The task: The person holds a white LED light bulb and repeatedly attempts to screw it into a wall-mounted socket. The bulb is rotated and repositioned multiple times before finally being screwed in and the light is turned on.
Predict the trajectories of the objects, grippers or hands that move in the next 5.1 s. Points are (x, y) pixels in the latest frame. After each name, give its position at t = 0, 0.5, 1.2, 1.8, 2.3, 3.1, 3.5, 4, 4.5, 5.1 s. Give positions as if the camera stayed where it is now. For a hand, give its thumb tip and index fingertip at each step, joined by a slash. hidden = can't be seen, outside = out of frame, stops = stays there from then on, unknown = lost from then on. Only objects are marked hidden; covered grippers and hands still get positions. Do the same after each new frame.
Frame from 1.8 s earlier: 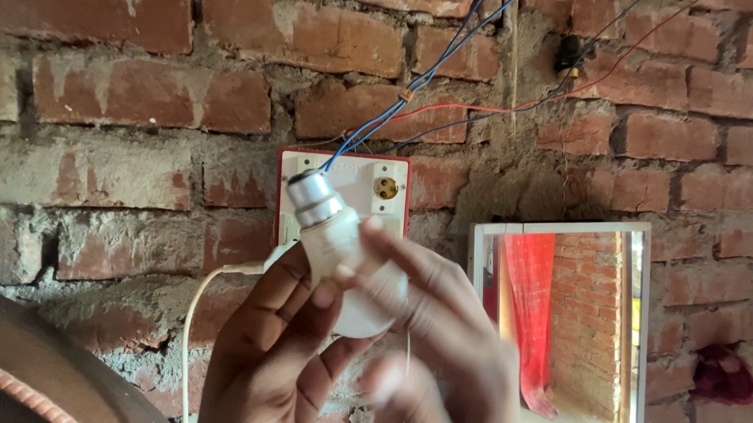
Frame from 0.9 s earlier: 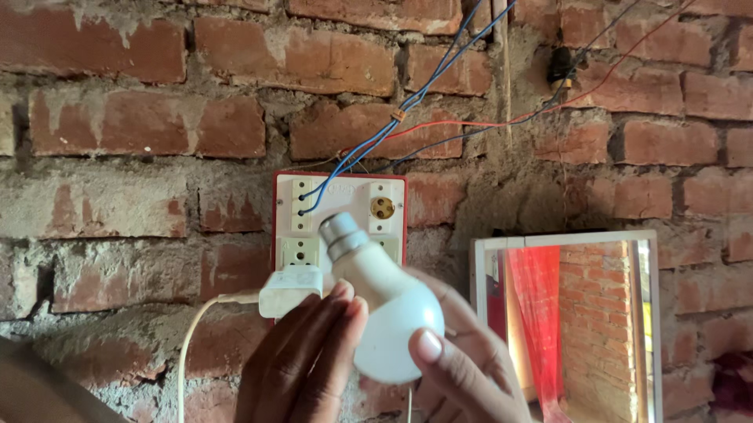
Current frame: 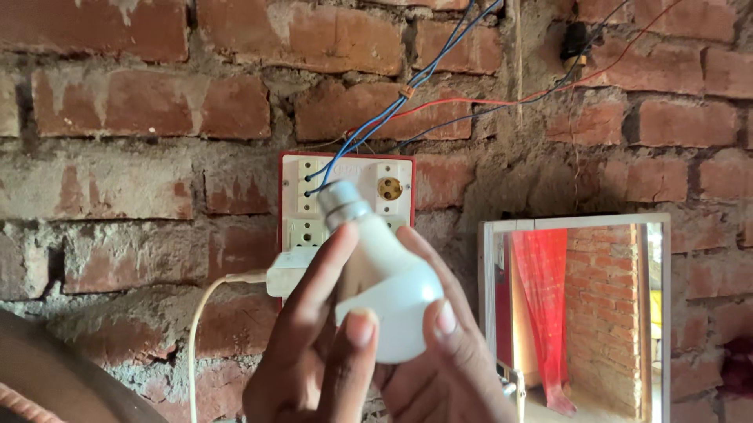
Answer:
white LED light bulb: (378, 273) (363, 245) (362, 270) (374, 267) (354, 306) (382, 299) (381, 317) (376, 319) (339, 301) (322, 317)
left hand: (361, 320)/(342, 239) (390, 353)/(304, 223) (371, 398)/(347, 340) (359, 420)/(326, 310) (333, 366)/(317, 282) (365, 316)/(338, 253) (392, 325)/(361, 261) (411, 332)/(380, 267) (365, 350)/(311, 267) (321, 351)/(281, 267)
right hand: (451, 303)/(406, 234) (430, 295)/(422, 208) (405, 348)/(414, 254) (382, 327)/(411, 254) (407, 353)/(400, 272) (429, 358)/(427, 302) (412, 364)/(431, 286) (394, 355)/(437, 281) (386, 386)/(418, 272) (359, 388)/(386, 282)

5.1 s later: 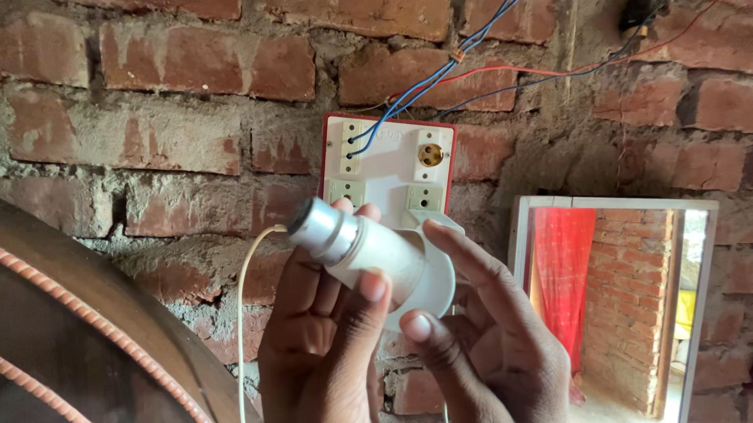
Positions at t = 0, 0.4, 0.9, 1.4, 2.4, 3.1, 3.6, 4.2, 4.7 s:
white LED light bulb: (379, 262) (377, 271) (390, 254) (383, 277) (408, 239) (361, 259) (392, 237) (361, 229) (326, 244)
left hand: (381, 288)/(340, 218) (375, 295)/(345, 233) (380, 279)/(361, 221) (401, 287)/(364, 229) (377, 340)/(422, 248) (331, 285)/(321, 228) (409, 314)/(399, 226) (342, 332)/(345, 201) (343, 319)/(302, 247)
right hand: (412, 324)/(438, 236) (393, 338)/(432, 245) (399, 319)/(437, 224) (429, 302)/(432, 241) (463, 273)/(440, 232) (368, 323)/(392, 230) (411, 281)/(426, 221) (391, 254)/(391, 214) (369, 289)/(362, 241)

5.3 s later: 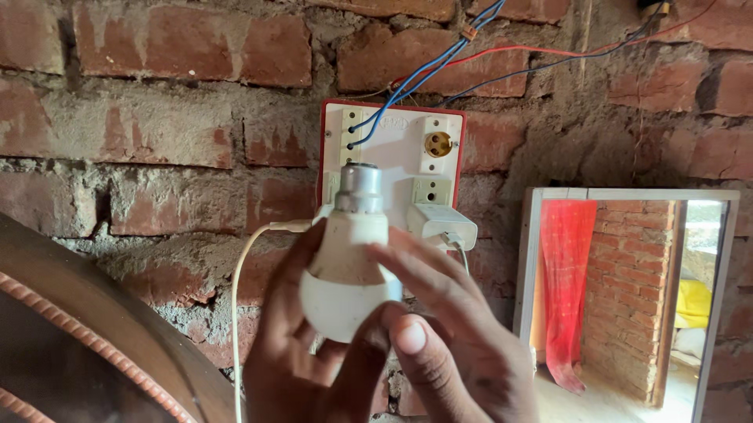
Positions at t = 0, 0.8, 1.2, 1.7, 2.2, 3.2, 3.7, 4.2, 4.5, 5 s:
white LED light bulb: (353, 258) (392, 290) (388, 296) (385, 286) (381, 281) (490, 272) (506, 231) (512, 203) (518, 169) (499, 150)
left hand: (394, 326)/(326, 236) (398, 352)/(335, 238) (390, 348)/(360, 262) (388, 343)/(338, 245) (400, 333)/(347, 272) (451, 326)/(427, 268) (478, 328)/(404, 240) (415, 287)/(399, 225) (415, 277)/(381, 203) (435, 291)/(376, 220)
right hand: (408, 333)/(387, 262) (416, 323)/(462, 226) (419, 318)/(449, 234) (458, 296)/(455, 237) (433, 310)/(455, 220) (478, 319)/(511, 239) (504, 280)/(521, 201) (499, 245)/(522, 170) (513, 212)/(518, 137) (482, 187)/(477, 117)

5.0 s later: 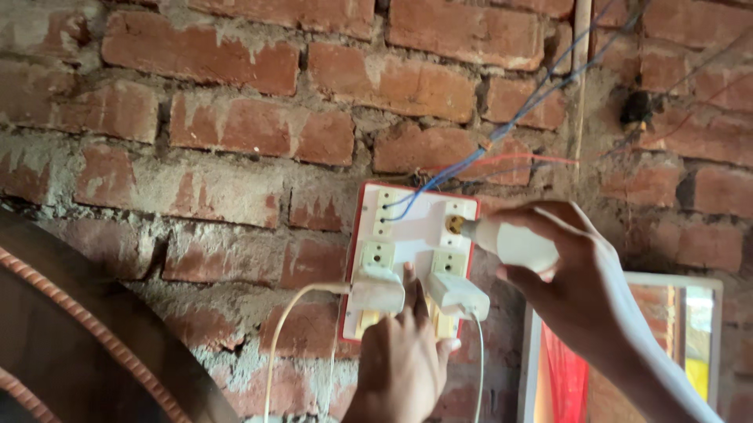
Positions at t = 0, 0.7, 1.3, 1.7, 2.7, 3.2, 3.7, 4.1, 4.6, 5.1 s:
white LED light bulb: (514, 241) (521, 250) (532, 237) (553, 242) (517, 238) (505, 228) (497, 226) (492, 221) (484, 220) (482, 217)
left hand: (452, 350)/(402, 281) (441, 348)/(409, 275) (438, 356)/(397, 266) (436, 346)/(414, 283) (445, 371)/(400, 320) (448, 368)/(404, 296) (454, 366)/(404, 310) (455, 368)/(407, 270) (470, 356)/(414, 257) (415, 316)/(411, 266)
right hand: (500, 267)/(498, 214) (515, 281)/(516, 219) (527, 273)/(525, 199) (573, 273)/(547, 205) (525, 275)/(499, 211) (519, 266)/(485, 204) (506, 261)/(477, 190) (492, 259)/(468, 188) (482, 258)/(463, 191) (475, 256)/(470, 188)

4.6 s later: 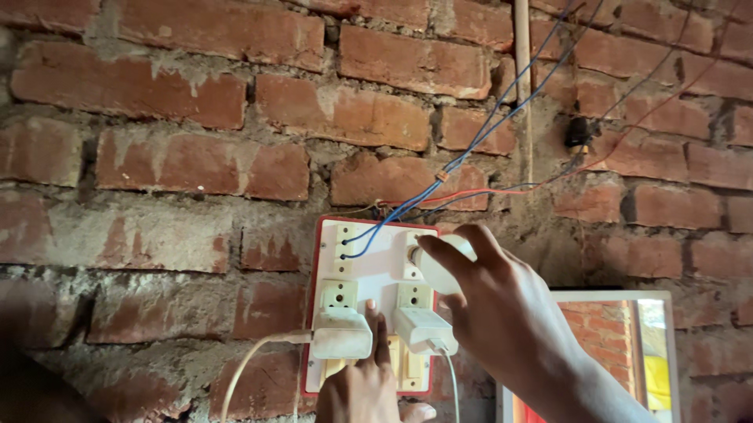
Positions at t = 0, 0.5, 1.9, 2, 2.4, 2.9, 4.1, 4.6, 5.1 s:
white LED light bulb: (442, 262) (441, 259) (441, 266) (443, 268) (443, 272) (453, 275) stops
left hand: (442, 401)/(377, 299) (383, 361)/(375, 307) (435, 413)/(359, 313) (437, 409)/(359, 312) (438, 409)/(364, 309) (431, 409)/(367, 324) (437, 397)/(384, 310) (433, 396)/(380, 307) (426, 409)/(382, 332)
right hand: (444, 302)/(419, 233) (437, 300)/(426, 230) (442, 308)/(424, 241) (445, 311)/(426, 244) (451, 309)/(427, 240) (455, 305)/(441, 235) (480, 303)/(443, 234) (479, 305)/(439, 231) (469, 305)/(432, 228)

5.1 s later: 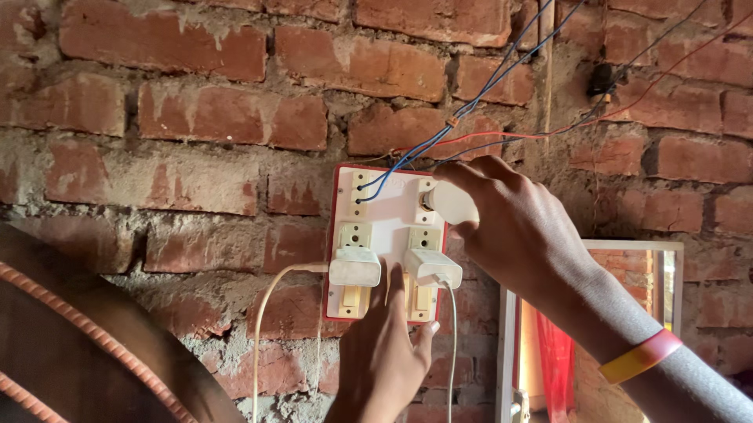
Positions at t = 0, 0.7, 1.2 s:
left hand: (428, 327)/(391, 264) (416, 329)/(400, 285) (408, 325)/(385, 253)

